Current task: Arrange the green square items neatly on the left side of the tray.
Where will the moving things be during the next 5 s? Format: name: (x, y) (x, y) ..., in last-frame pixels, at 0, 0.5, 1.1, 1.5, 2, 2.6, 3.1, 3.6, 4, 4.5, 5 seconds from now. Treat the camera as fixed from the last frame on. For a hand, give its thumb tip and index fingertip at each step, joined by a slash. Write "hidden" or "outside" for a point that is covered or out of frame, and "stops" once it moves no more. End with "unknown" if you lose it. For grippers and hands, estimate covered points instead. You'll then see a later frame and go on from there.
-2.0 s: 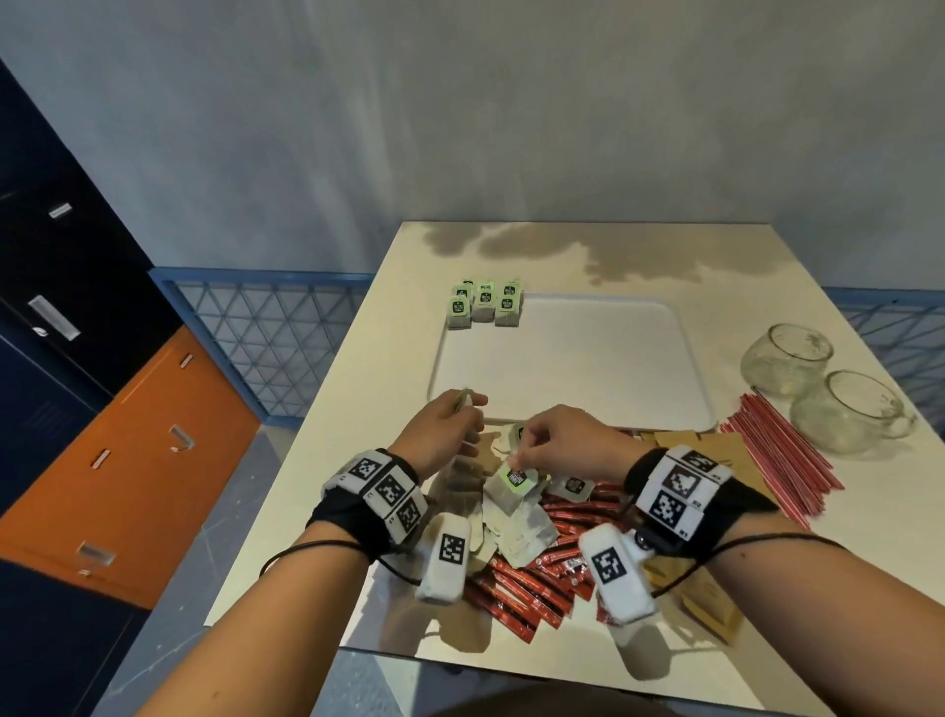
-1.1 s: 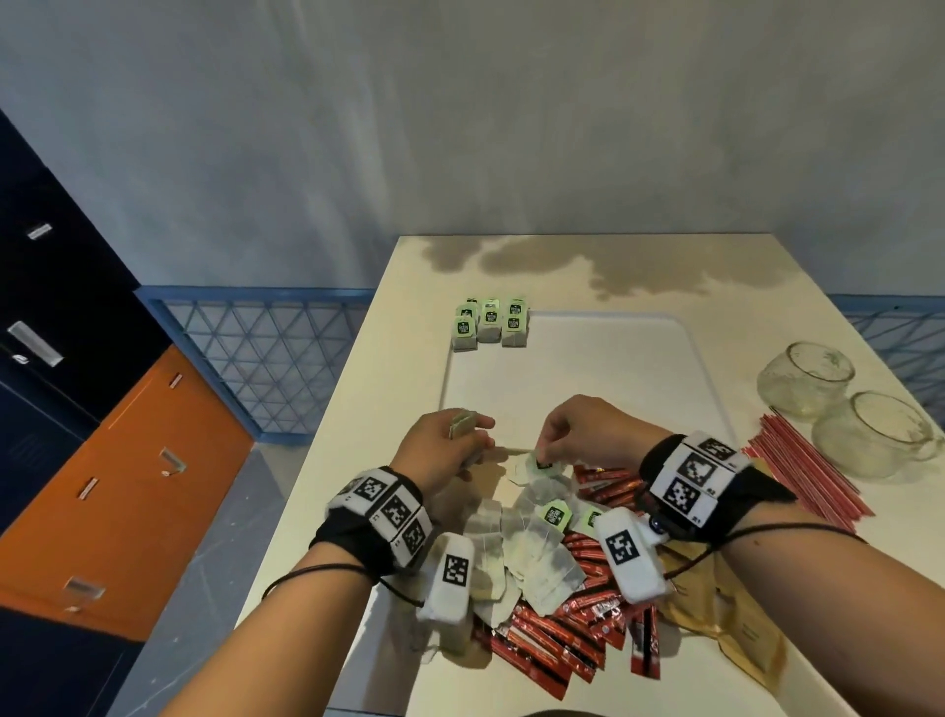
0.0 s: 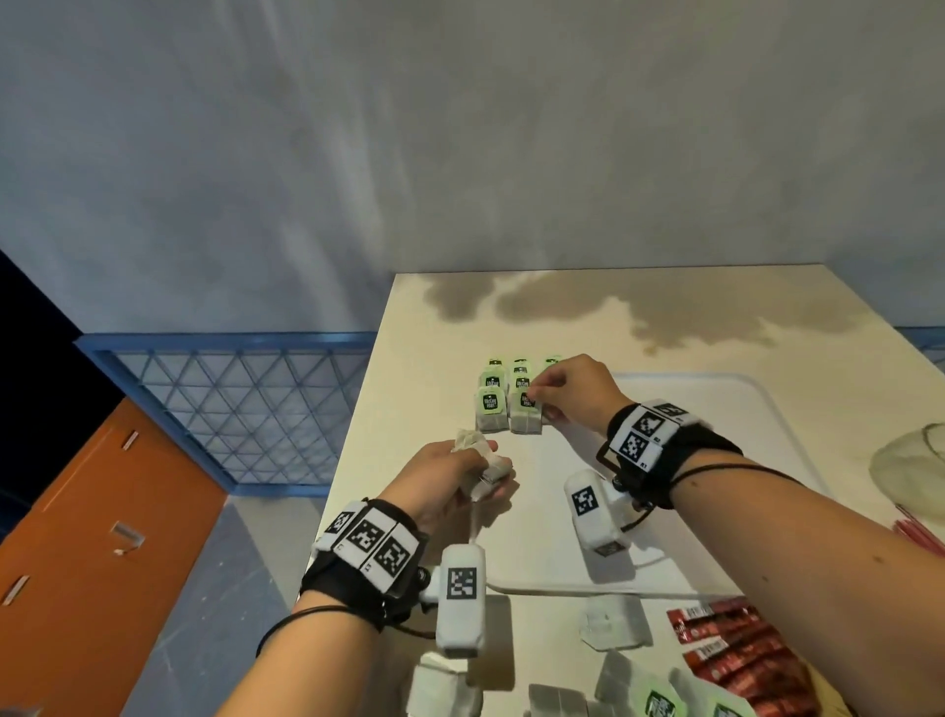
green-tagged tea bag: hidden hidden (543, 445) (551, 450) (564, 421) (558, 413) (553, 406) stops
green-tagged tea bag: hidden hidden hidden hidden hidden hidden (550, 487) (544, 473) (536, 461) (493, 419) (493, 410)
green-tagged tea bag: hidden hidden hidden hidden hidden hidden hidden hidden (474, 461) (448, 460) (501, 454)
bunch of tea bags: (483, 458) (489, 437) (521, 454) (511, 448) (475, 440) (508, 456) (513, 462) (518, 469) hidden hidden hidden
left hand: (486, 469)/(491, 458) (493, 439)/(498, 434) (557, 456)/(556, 456) (538, 448)/(544, 451) (476, 462)/(494, 445) (514, 463)/(535, 450) (521, 472)/(535, 478) (535, 483)/(544, 492) (469, 452)/(492, 450) (455, 466)/(457, 446) (510, 467)/(487, 431)
right hand: (531, 392)/(532, 398) (525, 391)/(526, 399) (553, 434)/(550, 457) (562, 450)/(565, 459) (572, 415)/(581, 419) (530, 419)/(529, 412) (562, 468)/(579, 477) (568, 456)/(562, 449) (541, 444)/(545, 451) (502, 402)/(504, 407) (509, 454)/(514, 463)

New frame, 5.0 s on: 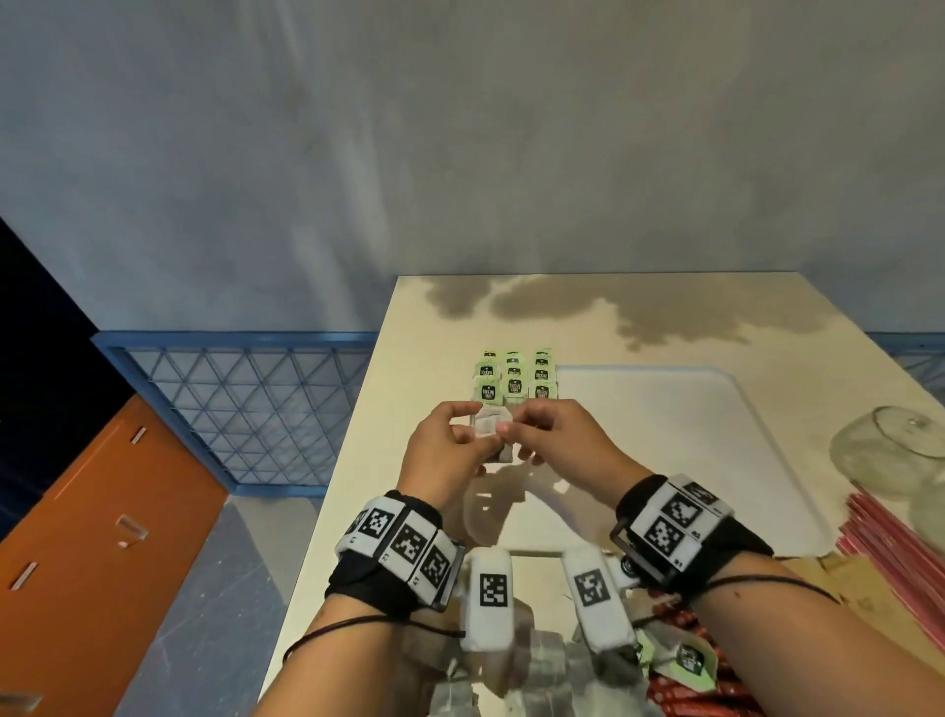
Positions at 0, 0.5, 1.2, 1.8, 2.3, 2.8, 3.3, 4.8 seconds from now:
green-tagged tea bag: (492, 427) (516, 427) (521, 421) (514, 410) stops
bunch of tea bags: hidden hidden hidden hidden hidden hidden (555, 647) (482, 527)
left hand: (500, 439)/(480, 410) (540, 434)/(522, 419) (486, 415)/(483, 389) (491, 417)/(492, 397) (464, 573)/(466, 539) (514, 657)/(505, 609) (512, 622)/(509, 585) (511, 527)/(512, 512)
right hand: (499, 428)/(504, 436) (526, 419)/(528, 438) (533, 410)/(539, 420) (514, 404)/(533, 390) (523, 580)/(522, 554) (522, 694)/(516, 643) (545, 667)/(538, 627) (605, 550)/(609, 566)

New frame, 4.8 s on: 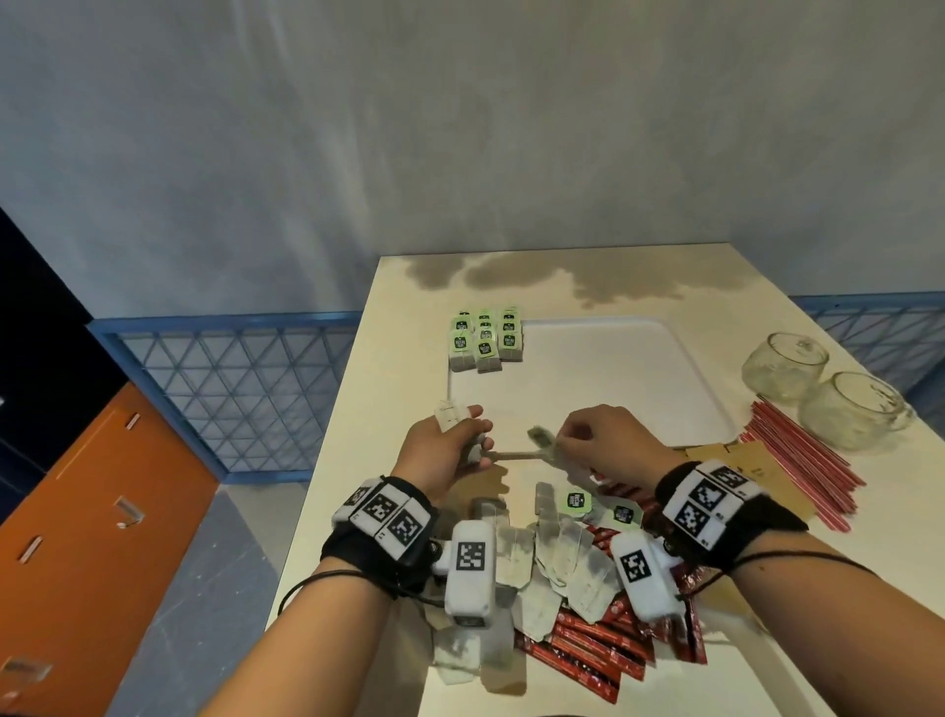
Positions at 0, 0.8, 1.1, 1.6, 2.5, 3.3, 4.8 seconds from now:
green-tagged tea bag: (545, 442) (520, 376) (520, 355) (508, 347) stops
green-tagged tea bag: hidden hidden hidden hidden (513, 384) (490, 378) (462, 339)
bunch of tea bags: (459, 426) (462, 374) (456, 378) (462, 367) (493, 383) (460, 391) (455, 368)
left hand: (482, 423)/(483, 414) (481, 366)/(481, 373) (462, 366)/(468, 367) (469, 372)/(472, 363) (519, 389)/(513, 375) (460, 374)/(463, 363) (462, 351)/(465, 346)
right hand: (557, 441)/(561, 454) (529, 367)/(532, 378) (529, 354)/(534, 356) (510, 332)/(520, 330) (523, 368)/(532, 377) (499, 370)/(510, 380) (506, 347)/(514, 354)

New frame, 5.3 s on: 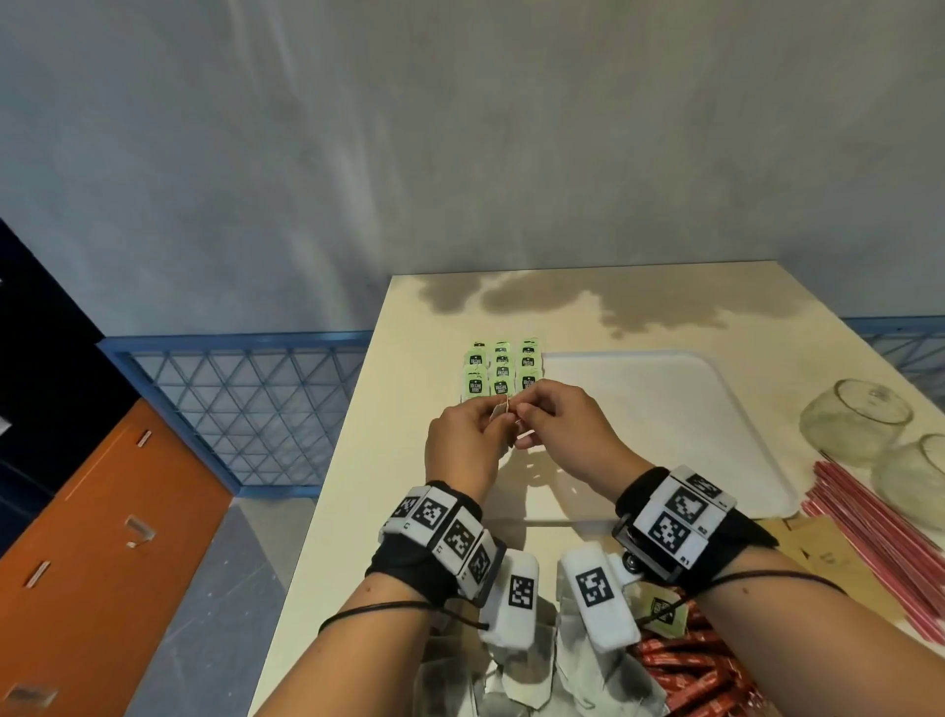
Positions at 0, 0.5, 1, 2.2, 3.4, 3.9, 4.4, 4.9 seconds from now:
green-tagged tea bag: hidden hidden (442, 430) (516, 413) (529, 401) (532, 411) stops
green-tagged tea bag: (598, 585) (598, 585) (598, 585) (598, 585) (598, 585) (598, 585) (611, 592) (558, 533)
green-tagged tea bag: hidden hidden hidden hidden hidden hidden (507, 543) (508, 488)
left hand: (509, 411)/(509, 395) (486, 411)/(499, 409) (433, 420)/(445, 412) (510, 414)/(509, 414) (473, 417)/(483, 413) (513, 602)/(515, 560) (488, 546)/(477, 534) (535, 516)/(522, 511)
right hand: (524, 407)/(512, 410) (516, 409)/(516, 413) (507, 385)/(507, 389) (531, 400)/(533, 397) (533, 398)/(552, 383) (535, 552)/(534, 532) (594, 603)/(597, 554) (547, 517)/(554, 514)

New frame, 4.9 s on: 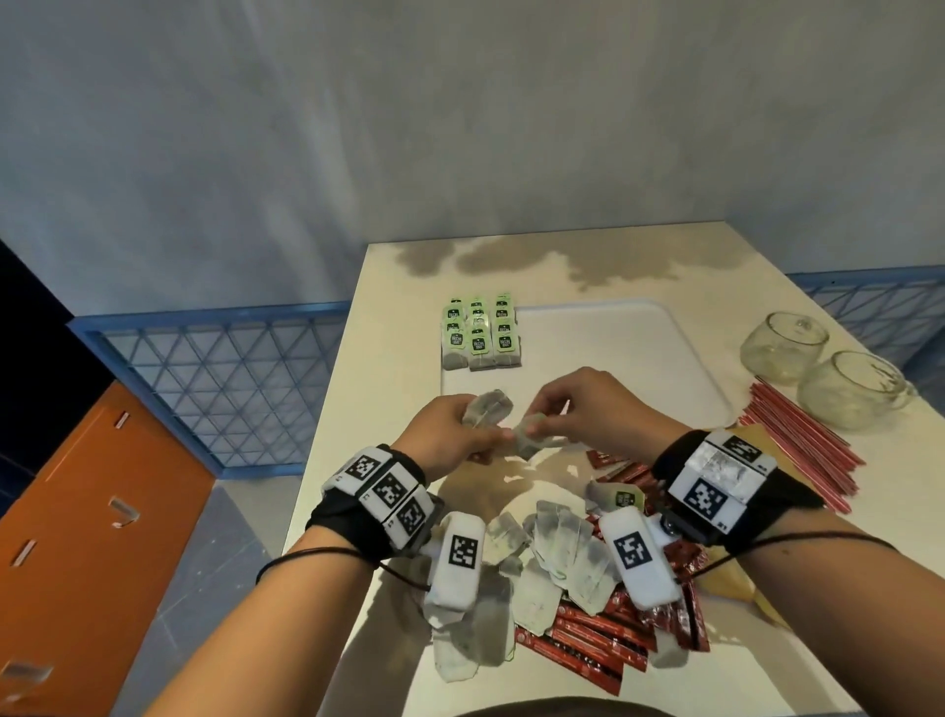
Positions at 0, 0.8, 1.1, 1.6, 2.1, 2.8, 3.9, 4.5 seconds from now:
green-tagged tea bag: (532, 441) (469, 374) (458, 363) (454, 352) stops
green-tagged tea bag: hidden hidden hidden (464, 379) (491, 384) (484, 381) (480, 351) (480, 351)
green-tagged tea bag: (487, 409) (410, 364) (413, 365) (440, 358) (468, 345) (456, 349) (459, 356) hidden
left hand: (512, 429)/(500, 429) (404, 364)/(425, 372) (407, 377)/(430, 381) (452, 368)/(462, 368) (485, 345)/(486, 363) (471, 364)/(478, 363) (459, 367)/(469, 368) (495, 352)/(498, 344)
right hand: (522, 428)/(528, 426) (464, 352)/(462, 352) (452, 340)/(451, 341) (455, 345)/(462, 350) (489, 349)/(500, 362) (490, 350)/(492, 354) (472, 344)/(474, 350) (486, 334)/(488, 351)

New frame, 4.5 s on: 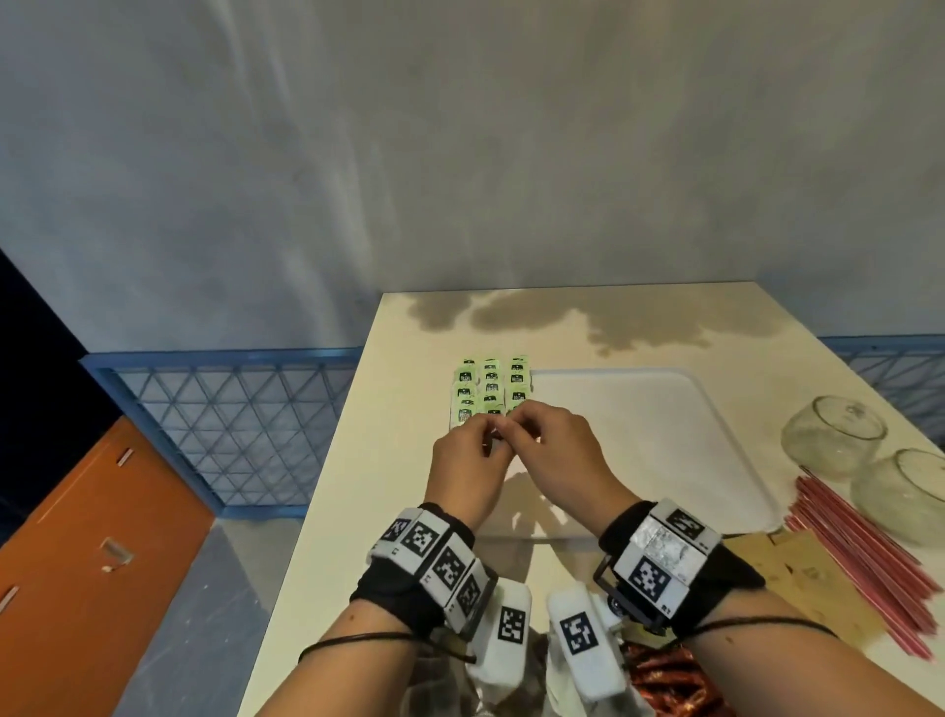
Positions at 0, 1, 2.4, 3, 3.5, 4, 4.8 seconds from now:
green-tagged tea bag: hidden hidden hidden hidden hidden (512, 641) (504, 522)
bunch of tea bags: hidden hidden (579, 641) (546, 526) (457, 518) (439, 541) (476, 499)
left hand: (508, 435)/(511, 425) (495, 441)/(498, 419) (532, 612)/(525, 574) (542, 528)/(534, 543) (452, 505)/(484, 509) (467, 525)/(474, 546) (504, 500)/(508, 508)
right hand: (499, 417)/(500, 434) (530, 412)/(535, 419) (574, 688)/(563, 643) (556, 510)/(549, 517) (498, 594)/(505, 562) (519, 645)/(520, 620) (521, 508)/(503, 493)

